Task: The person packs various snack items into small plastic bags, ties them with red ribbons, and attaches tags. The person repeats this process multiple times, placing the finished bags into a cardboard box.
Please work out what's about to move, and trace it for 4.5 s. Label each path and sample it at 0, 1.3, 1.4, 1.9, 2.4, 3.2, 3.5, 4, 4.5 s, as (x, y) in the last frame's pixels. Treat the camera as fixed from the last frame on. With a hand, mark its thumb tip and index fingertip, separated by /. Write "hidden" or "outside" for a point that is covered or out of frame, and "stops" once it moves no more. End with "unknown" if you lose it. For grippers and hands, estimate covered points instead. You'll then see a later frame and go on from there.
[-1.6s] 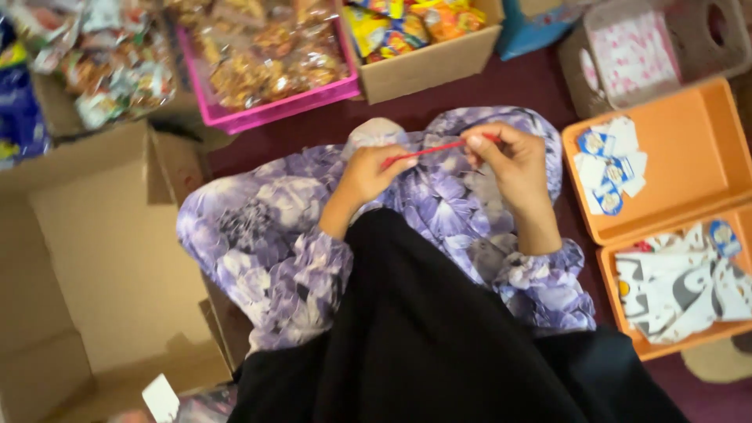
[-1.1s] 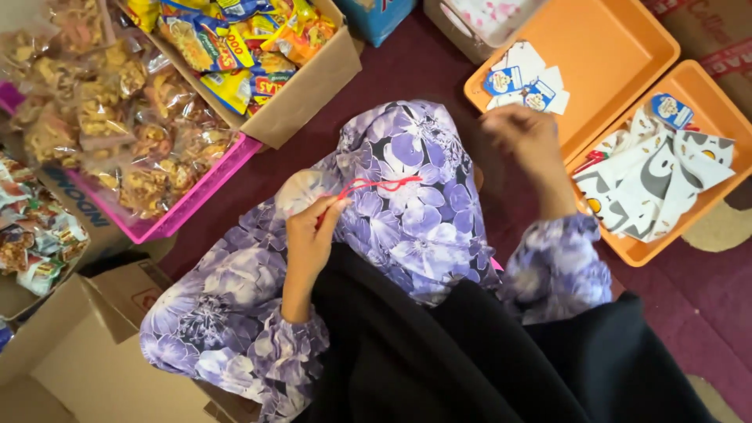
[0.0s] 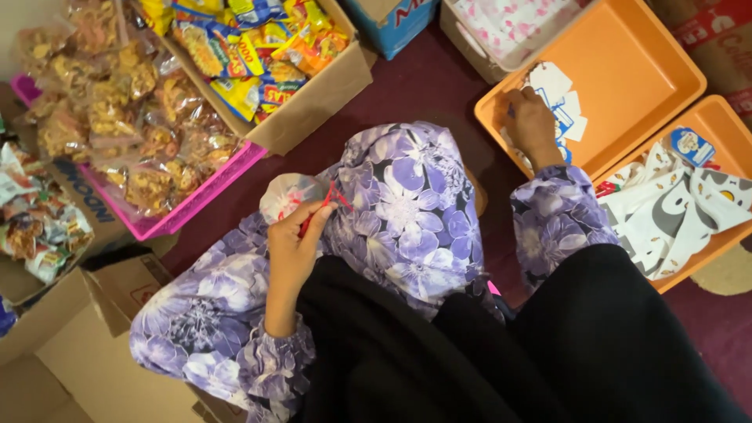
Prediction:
filled drawstring gift bag: (291, 200) (240, 243) (242, 242) (248, 238) (245, 235) (242, 240) (227, 243) (222, 254) (216, 241)
blue and white gift tag: hidden (302, 206) (286, 211) (291, 209) (284, 222) (274, 241) (256, 236) hidden hidden
left hand: (326, 209)/(335, 207) (288, 246)/(295, 240) (289, 247)/(297, 245) (290, 244)/(301, 247) (287, 240)/(296, 229) (225, 255)/(210, 232) (218, 254)/(221, 234) (223, 258)/(215, 238) (257, 253)/(256, 252)
right hand: (502, 116)/(506, 104) (311, 231)/(295, 219) (289, 247)/(267, 238) (294, 242)/(269, 233) (291, 225)/(273, 213) (312, 193)/(303, 195) (285, 232)/(271, 227) (274, 242)/(261, 243) (272, 246)/(254, 231)

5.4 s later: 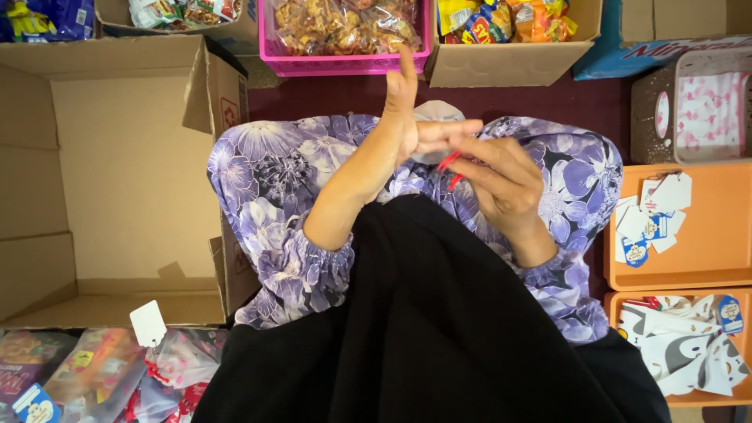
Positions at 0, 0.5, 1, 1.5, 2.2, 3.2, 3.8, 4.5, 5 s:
filled drawstring gift bag: (437, 120) (425, 124) (427, 124) (430, 135) (424, 130) (425, 118) (416, 131) (424, 132) (418, 176)
blue and white gift tag: hidden (458, 148) hidden hidden hidden hidden (452, 132) hidden hidden
left hand: (391, 80)/(402, 45) (448, 165)/(470, 125) (442, 149)/(452, 125) (425, 130)/(429, 123) (453, 170)/(453, 128) (405, 134)/(422, 110) (331, 156)/(332, 161) (420, 121)/(420, 142) (432, 161)/(436, 144)
right hand: (459, 160)/(447, 161) (476, 140)/(484, 131) (454, 146)/(451, 156) (490, 141)/(484, 144) (462, 133)/(448, 135) (473, 123)/(463, 111) (521, 103)/(534, 69) (429, 130)/(426, 136) (405, 111)/(394, 116)

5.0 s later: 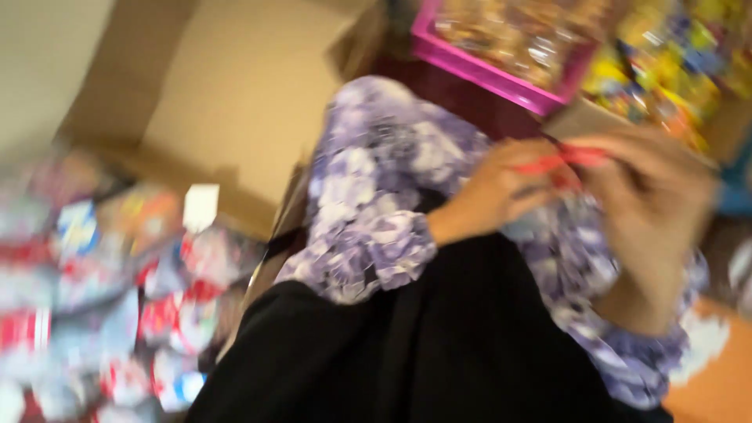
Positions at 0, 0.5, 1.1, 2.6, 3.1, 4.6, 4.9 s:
filled drawstring gift bag: (550, 202) (359, 204) (43, 337) hidden hidden hidden hidden
pink-patterned drawstring bag: outside outside outside outside outside (747, 269) outside
left hand: (567, 196)/(572, 183) (339, 154)/(360, 155) outside (417, 135)/(415, 99) (453, 170)/(462, 152) (486, 149)/(490, 146) (476, 157)/(483, 151)
right hand: (585, 141)/(573, 140) (596, 94)/(585, 86) (568, 143)/(565, 132) (564, 175)/(564, 167) (646, 219)/(650, 204) outside outside

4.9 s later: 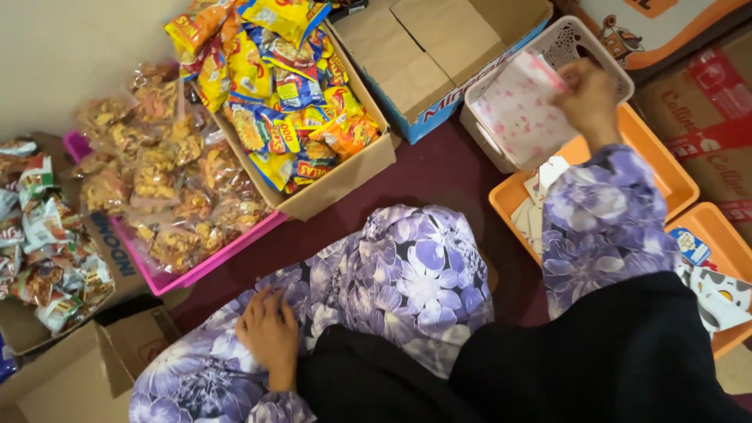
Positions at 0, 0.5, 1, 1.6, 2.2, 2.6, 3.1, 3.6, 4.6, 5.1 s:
pink-patterned drawstring bag: (519, 108) (450, 191) (354, 289) (268, 358) (298, 348) (292, 338) (261, 321) (273, 288) outside (299, 14)
left hand: (283, 302)/(282, 292) (306, 311)/(307, 297) (335, 327)/(305, 281) (297, 330)/(252, 320) (293, 311)/(290, 306) (328, 319)/(334, 294) (338, 328)/(351, 310) (324, 288)/(319, 258) (327, 80)/(301, 30) (323, 113)/(301, 56)
right hand: (551, 102)/(559, 78) (454, 186)/(462, 135) (364, 292)/(366, 251) (330, 282)/(325, 281) (367, 294)/(327, 266) (338, 303)/(331, 300) (313, 315)/(295, 308) (325, 296)/(295, 283) outside outside

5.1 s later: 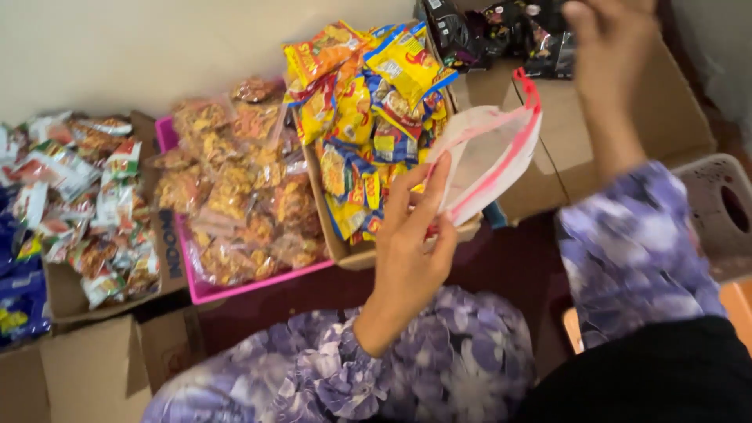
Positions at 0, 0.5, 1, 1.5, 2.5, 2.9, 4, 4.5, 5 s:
pink-patterned drawstring bag: (484, 159) (370, 354) (321, 403) (253, 418) (270, 374) (305, 359) (330, 333) (339, 333) (314, 357)
black snack packet: (564, 41) (514, 265) (401, 410) (379, 400) (354, 405) (364, 377) (365, 333) (362, 317) (327, 361)
left hand: (440, 214)/(445, 163) (341, 380)/(343, 354) outside/(301, 396) outside (311, 419)/(321, 413) (318, 403)/(316, 391) (351, 418)/(356, 410) (331, 399)/(321, 396) (311, 379)/(318, 362)
right hand: (568, 13)/(575, 20) (543, 347)/(603, 251) (416, 421)/(413, 345) (400, 400)/(388, 358) (360, 390)/(373, 333) (371, 356)/(375, 344) (367, 334)/(383, 319) (371, 311)/(380, 300) (342, 382)/(331, 377)

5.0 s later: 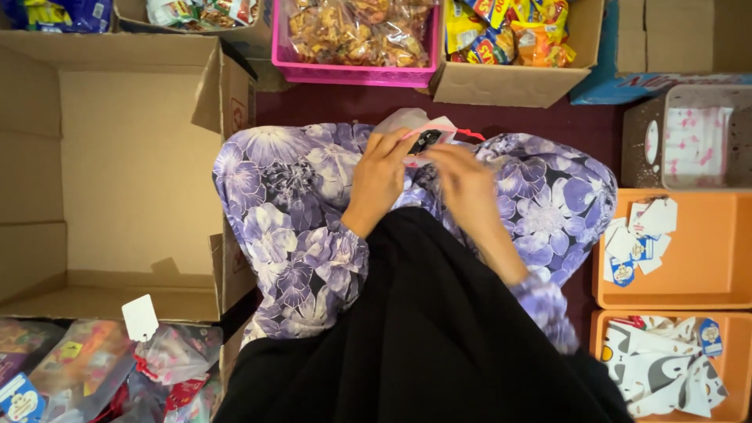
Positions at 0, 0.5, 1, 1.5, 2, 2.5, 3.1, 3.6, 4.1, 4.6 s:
pink-patterned drawstring bag: (414, 134) (402, 147) (404, 148) (469, 75) outside outside (478, 92) (446, 135) (417, 136) (414, 143)
black snack packet: (425, 141) (436, 125) (450, 106) (467, 81) outside outside (471, 90) hidden hidden hidden
yellow snack packet: hidden hidden hidden hidden outside outside outside (452, 169) (426, 158) (419, 148)
left hand: (399, 156)/(417, 138) (400, 186)/(422, 173) (400, 178)/(420, 160) (433, 103)/(445, 47) (510, 12)/outside (499, 15)/outside (448, 112)/(466, 51) (418, 177)/(433, 127) (413, 173)/(436, 134) (427, 177)/(454, 154)
right hand: (437, 161)/(428, 154) (392, 164)/(389, 157) (404, 186)/(403, 178) (578, 62)/(570, 45) outside outside outside (482, 167)/(463, 160) (443, 153)/(429, 138) (430, 169)/(426, 164)

